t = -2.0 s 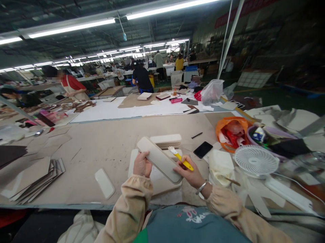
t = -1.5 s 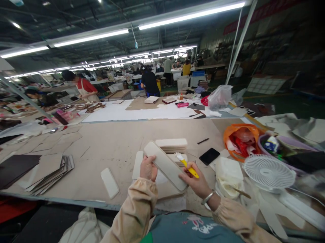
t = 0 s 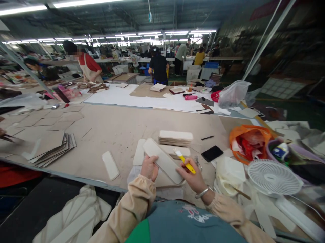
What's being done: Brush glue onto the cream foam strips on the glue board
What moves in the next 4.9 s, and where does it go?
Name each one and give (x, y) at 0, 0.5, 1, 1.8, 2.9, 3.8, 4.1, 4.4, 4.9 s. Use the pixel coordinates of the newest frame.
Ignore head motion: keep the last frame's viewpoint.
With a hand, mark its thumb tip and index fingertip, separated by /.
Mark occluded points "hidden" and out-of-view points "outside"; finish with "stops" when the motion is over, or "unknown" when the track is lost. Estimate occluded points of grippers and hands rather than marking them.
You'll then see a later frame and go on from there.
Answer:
yellow-handled glue brush: (185, 162) (175, 159) (175, 162) (170, 169) (162, 177) (163, 181) (158, 182) (175, 182) (190, 182)
beige panel with cream foam attached: (163, 161) (156, 160) (121, 165) (109, 162) (111, 164) stops
left hand: (159, 156)/(155, 150) (150, 155)/(148, 148) (117, 161)/(116, 157) (122, 163)/(115, 156) (149, 186)/(150, 174) stops
right hand: (179, 169)/(185, 165) (170, 166)/(175, 163) (171, 172)/(175, 169) (170, 173)/(168, 172) (164, 179)/(161, 179) (165, 183)/(162, 184) (159, 184)/(157, 186) (175, 184)/(172, 185) (191, 184)/(188, 183)

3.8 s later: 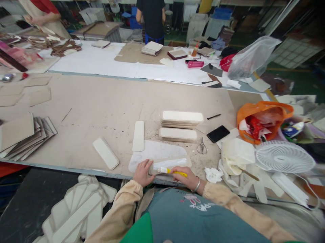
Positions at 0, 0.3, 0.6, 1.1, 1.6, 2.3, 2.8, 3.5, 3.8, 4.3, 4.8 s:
yellow-handled glue brush: (172, 171) (166, 172) (184, 170) (201, 170) (191, 164) (168, 167) (183, 165) (203, 166) (201, 169) (209, 170) (212, 171)
left hand: (153, 175)/(153, 161) (153, 175)/(153, 161) (153, 174)/(153, 161) (153, 174)/(153, 161) (152, 174)/(153, 161) (153, 174)/(153, 161) (153, 174)/(153, 161) (153, 174)/(153, 161) (153, 174)/(153, 161) (146, 159)/(142, 154) (141, 145)/(137, 144)
right hand: (174, 175)/(171, 175) (168, 175)/(165, 176) (185, 173)/(181, 173) (202, 172)/(198, 170) (192, 167)/(188, 165) (170, 170)/(166, 169) (183, 167)/(180, 165) (204, 168)/(200, 166) (202, 171)/(198, 169) (210, 173)/(206, 171) (211, 174)/(209, 170)

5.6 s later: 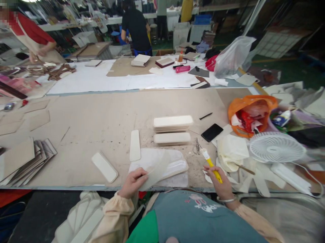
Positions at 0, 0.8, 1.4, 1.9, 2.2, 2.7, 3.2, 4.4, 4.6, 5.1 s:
yellow-handled glue brush: (211, 165) (204, 166) (193, 158) (192, 156) (192, 156) (192, 156) (194, 157) (202, 164) stops
beige rounded backing panel: (173, 169) (173, 169) (168, 172) (166, 172) (166, 171) (166, 171) (167, 171) (167, 172) stops
cream foam strip: (155, 172) (177, 179) (168, 170) (167, 170) (167, 170) (167, 170) (167, 170) (167, 170) stops
left hand: (147, 177)/(149, 179) (160, 185)/(156, 181) (152, 174)/(150, 173) (152, 174)/(149, 171) (151, 174)/(149, 170) (151, 174)/(148, 171) (151, 174)/(148, 171) (149, 177)/(147, 176) stops
right hand: (208, 173)/(210, 171) (198, 172)/(203, 171) (188, 163)/(191, 162) (187, 162)/(190, 162) (186, 162)/(189, 162) (185, 163)/(189, 161) (189, 160)/(191, 162) (197, 169)/(198, 169) (198, 170)/(199, 170) (199, 173)/(200, 172)

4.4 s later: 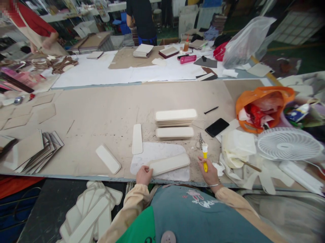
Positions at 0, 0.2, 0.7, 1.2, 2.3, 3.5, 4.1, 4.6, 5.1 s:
yellow-handled glue brush: (205, 159) (206, 158) (207, 160) (199, 156) (227, 139) (284, 134) (305, 123) (286, 127) (259, 133)
beige rounded backing panel: (169, 165) (170, 165) (171, 166) (173, 166) (188, 164) (213, 178) (222, 170) (221, 165) (207, 159)
cream foam strip: (169, 164) (170, 164) (171, 164) (173, 164) (188, 163) (215, 179) (225, 170) (223, 164) (208, 158)
left hand: (151, 170)/(149, 169) (152, 169)/(149, 169) (151, 169)/(148, 170) (162, 170)/(160, 161) (190, 162)/(187, 161) (218, 174)/(216, 163) (211, 187)/(218, 181) (216, 198)/(214, 180) (194, 178)/(190, 170)
right hand: (200, 163)/(201, 164) (200, 164)/(202, 165) (201, 167)/(202, 167) (191, 163)/(195, 162) (209, 154)/(223, 151) (254, 150)/(268, 145) (269, 136)/(285, 133) (260, 134)/(274, 134) (241, 139)/(250, 139)

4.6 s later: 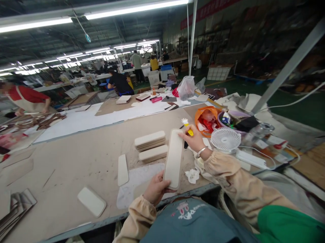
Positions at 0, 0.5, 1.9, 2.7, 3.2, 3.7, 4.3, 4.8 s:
yellow-handled glue brush: (188, 128) (187, 134) (170, 142) (161, 172) (143, 187) (152, 181) (169, 171) (145, 189)
beige rounded backing panel: (174, 160) (170, 161) (153, 152) stops
cream foam strip: (174, 159) (170, 160) (153, 151) stops
left hand: (172, 182)/(174, 173) (161, 176)/(160, 173) (140, 152)/(136, 151) (139, 204)/(133, 186) (141, 203)/(137, 187) stops
right hand: (180, 134)/(187, 132) (180, 140)/(186, 139) (165, 145)/(168, 145) (163, 174)/(161, 174) (144, 188)/(141, 190) (153, 182)/(150, 183) (169, 172)/(167, 172) (146, 190)/(143, 193)

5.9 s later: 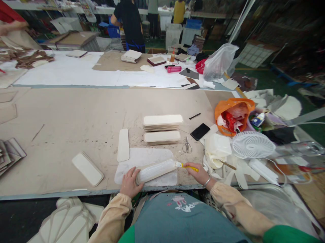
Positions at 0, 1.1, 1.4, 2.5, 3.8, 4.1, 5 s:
yellow-handled glue brush: (187, 167) (182, 167) (185, 166) (197, 171) (189, 166) (183, 159) (184, 157)
cream foam strip: (123, 144) (123, 144) (123, 144) (124, 142) (162, 176) (159, 170) (157, 170)
left hand: (141, 183)/(140, 170) (141, 186)/(139, 171) (140, 187)/(135, 171) (124, 154)/(122, 152) (144, 184)/(140, 182) (142, 179)/(137, 177) (142, 176)/(138, 174)
right hand: (188, 169)/(184, 168) (184, 168)/(180, 167) (186, 169)/(184, 165) (196, 174)/(195, 170) (183, 173)/(188, 172) (177, 165)/(181, 165) (177, 164)/(181, 163)

